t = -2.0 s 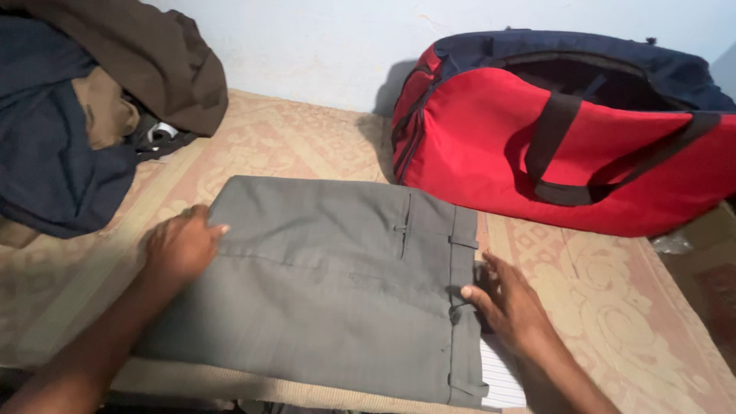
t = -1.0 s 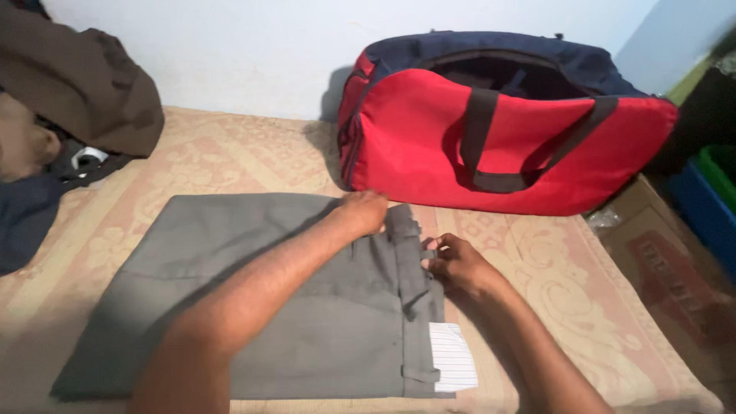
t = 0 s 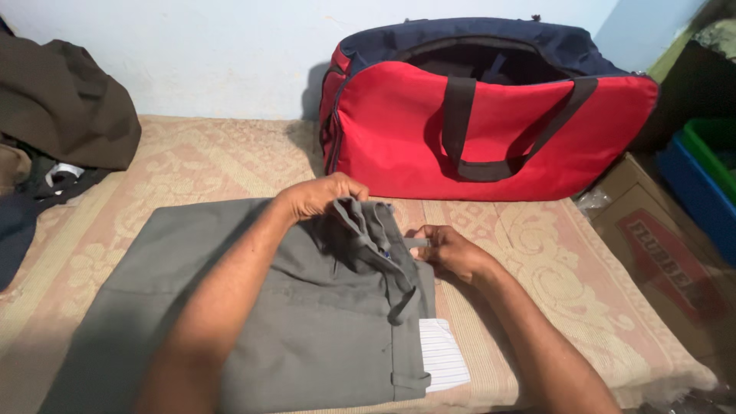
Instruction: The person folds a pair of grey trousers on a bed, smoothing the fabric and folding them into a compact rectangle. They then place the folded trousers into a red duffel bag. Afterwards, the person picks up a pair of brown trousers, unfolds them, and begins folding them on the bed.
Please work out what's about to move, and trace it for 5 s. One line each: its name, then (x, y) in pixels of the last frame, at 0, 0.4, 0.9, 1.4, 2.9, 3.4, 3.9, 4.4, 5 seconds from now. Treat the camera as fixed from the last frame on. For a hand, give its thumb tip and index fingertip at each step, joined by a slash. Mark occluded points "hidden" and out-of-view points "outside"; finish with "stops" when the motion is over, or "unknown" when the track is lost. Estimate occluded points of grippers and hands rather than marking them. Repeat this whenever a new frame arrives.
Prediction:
grey trousers: (276, 305) (270, 309) (269, 304) (273, 276) (251, 270) (257, 264) (310, 259) (307, 260) (322, 281)
left hand: (360, 222)/(352, 212) (372, 230)/(368, 200) (216, 213)/(174, 194) (171, 193)/(153, 190) (179, 249)/(170, 216) (114, 302)/(94, 303) (300, 296)/(297, 278) (269, 250)/(265, 260) (331, 274)/(319, 234)
right hand: (412, 252)/(412, 245) (414, 266)/(408, 222) (406, 240)/(419, 218) (383, 228)/(401, 194) (262, 319)/(254, 238) (236, 391)/(215, 299) (242, 402)/(231, 335) outside/(253, 372) (383, 262)/(418, 237)

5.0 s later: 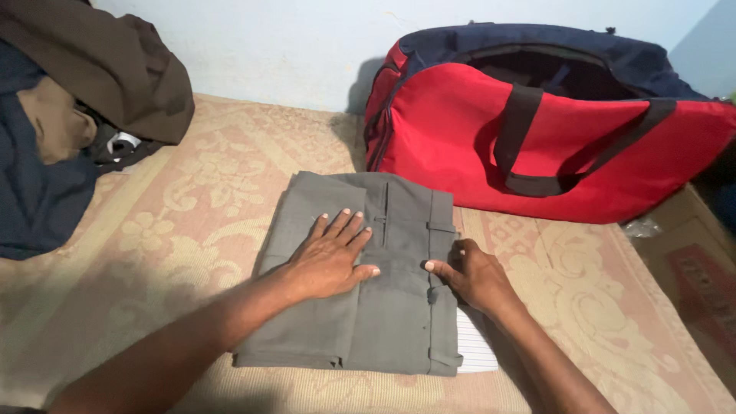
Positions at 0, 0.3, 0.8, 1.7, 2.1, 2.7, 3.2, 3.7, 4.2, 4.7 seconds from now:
grey trousers: (362, 276) (356, 277) (311, 273) (313, 242) (325, 263) (332, 254) (332, 247) (323, 141) (683, 42) (552, 120)
red and navy duffel bag: (535, 124) (535, 124) (535, 124) (535, 124) (535, 124) (535, 124) (548, 104) (572, 112) (556, 153) (564, 119)
left hand: (374, 271)/(365, 229) (369, 271)/(362, 232) (348, 270)/(348, 238) (323, 304)/(335, 281) (351, 219)/(359, 192) (312, 270)/(279, 208) (320, 244)/(308, 226) (324, 151)/(290, 112) (595, 60)/(644, 22) (546, 107)/(553, 94)
right hand: (426, 267)/(462, 245) (427, 265)/(449, 233) (322, 232)/(336, 166) (275, 350)/(253, 271) (275, 376)/(243, 306) (278, 367)/(239, 334) (505, 115)/(529, 70) (531, 195)/(560, 184) (525, 218)/(551, 209) (534, 219)/(537, 208)

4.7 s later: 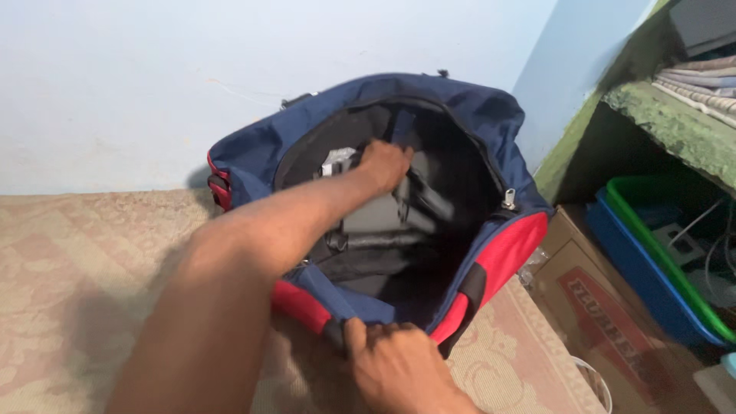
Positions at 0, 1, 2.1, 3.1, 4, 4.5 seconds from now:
grey trousers: (385, 207) (389, 194) (367, 211) hidden hidden hidden
red and navy duffel bag: (385, 219) (390, 225) (415, 214) (293, 241) stops
left hand: (398, 170)/(404, 154) (439, 236)/(459, 207) (419, 193)/(419, 188) (165, 238)/(145, 230) (114, 250)/(98, 238) (112, 249)/(99, 245)
right hand: (366, 351)/(368, 336) (365, 352)/(368, 332) (387, 255)/(395, 209) (224, 312)/(256, 247) outside outside

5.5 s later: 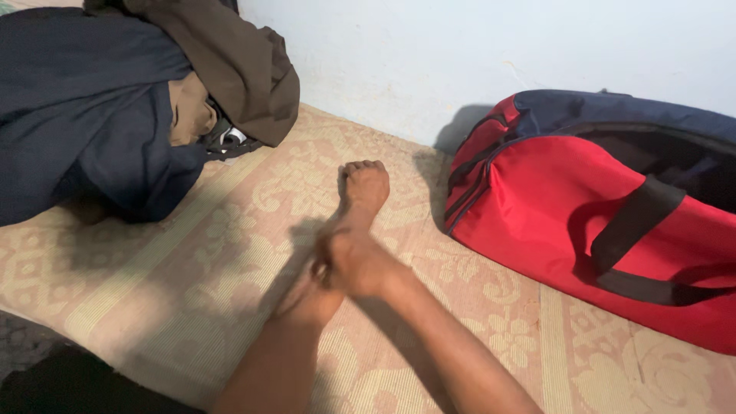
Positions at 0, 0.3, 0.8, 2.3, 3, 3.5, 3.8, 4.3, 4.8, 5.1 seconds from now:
dark brown trousers: (244, 67) (244, 67) (304, 88) (350, 157) (383, 165) (386, 175) (375, 171) (479, 223) (368, 223) (368, 226)
left hand: (376, 176)/(368, 167) (323, 145)/(319, 124) (388, 156)/(398, 153) (423, 221)/(448, 193) (342, 180)/(339, 180) (369, 187)/(364, 157) (283, 131)/(282, 116) (321, 171)/(328, 156) (227, 139)/(239, 108) (220, 137)/(239, 122)
right hand: (328, 268)/(326, 262) (402, 238)/(404, 220) (400, 228)/(423, 188) (386, 262)/(392, 246) (393, 248)/(403, 201) (385, 217)/(379, 223) (445, 230)/(449, 234) (640, 212)/(669, 216) (420, 308)/(423, 261) (448, 315)/(498, 249)

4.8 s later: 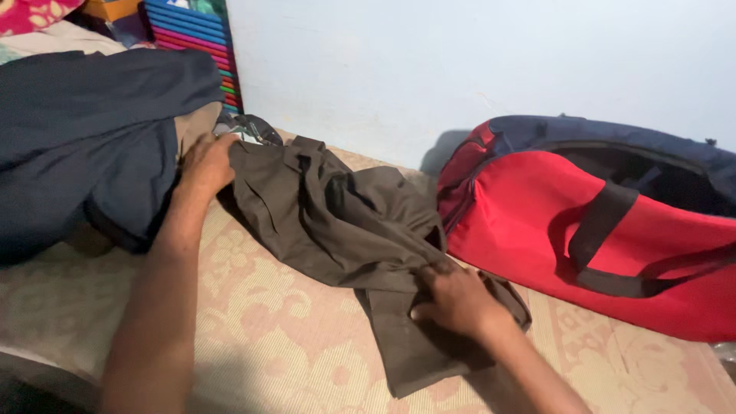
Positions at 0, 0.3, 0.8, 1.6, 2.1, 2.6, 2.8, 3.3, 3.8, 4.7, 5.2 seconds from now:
dark brown trousers: (362, 236) (363, 237) (412, 238) (377, 269) (369, 307) (366, 307) (367, 312) (371, 312) (363, 284) (342, 296) (363, 305)
left hand: (223, 167)/(234, 139) (218, 166)/(235, 151) (228, 198)/(249, 179) (187, 243)/(205, 204) (307, 208)/(293, 182) (223, 151)/(213, 133) (253, 182)/(225, 167) (260, 199)/(226, 159) (246, 183)/(242, 159) (352, 369)/(355, 365) (368, 250)/(375, 234)
right hand: (417, 312)/(417, 267) (444, 316)/(483, 249) (631, 294)/(647, 281) (548, 358)/(538, 351) (542, 307)/(546, 284) (626, 334)/(632, 331) (637, 324)/(661, 333) (652, 341)/(638, 330) (715, 361)/(710, 364) (730, 405)/(725, 385) (633, 355)/(641, 347)

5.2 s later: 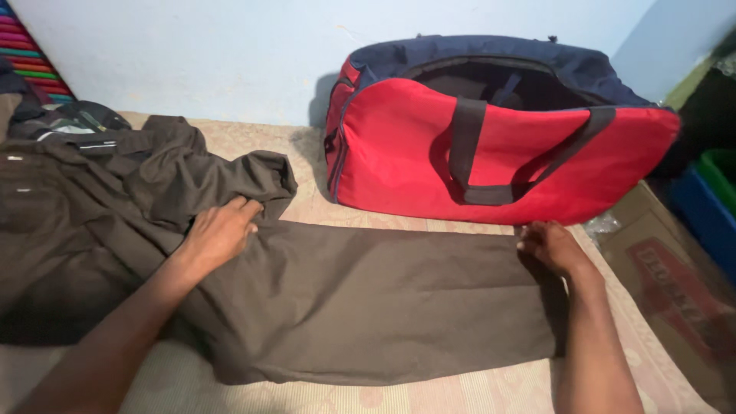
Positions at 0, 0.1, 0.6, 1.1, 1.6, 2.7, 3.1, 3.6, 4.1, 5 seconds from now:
dark brown trousers: (270, 282) (274, 279) (275, 274) (272, 271) (289, 265) (270, 272) (267, 281) (263, 250) (249, 257) (244, 259)
left hand: (255, 227)/(257, 208) (245, 208)/(246, 201) (283, 284)/(289, 253) (326, 384)/(328, 371) (334, 366)/(332, 358) (329, 390)/(359, 365) (268, 197)/(265, 160) (270, 156)/(248, 102) (81, 204)/(18, 206) (40, 220)/(8, 248)
right hand: (524, 246)/(529, 237) (527, 242)/(534, 237) (522, 253)/(537, 255) (547, 242)/(550, 246) (555, 257)/(546, 259) (588, 290)/(599, 285) (347, 342)/(340, 265) (281, 392)/(253, 313) (299, 352)/(275, 300) (304, 371)/(269, 301)

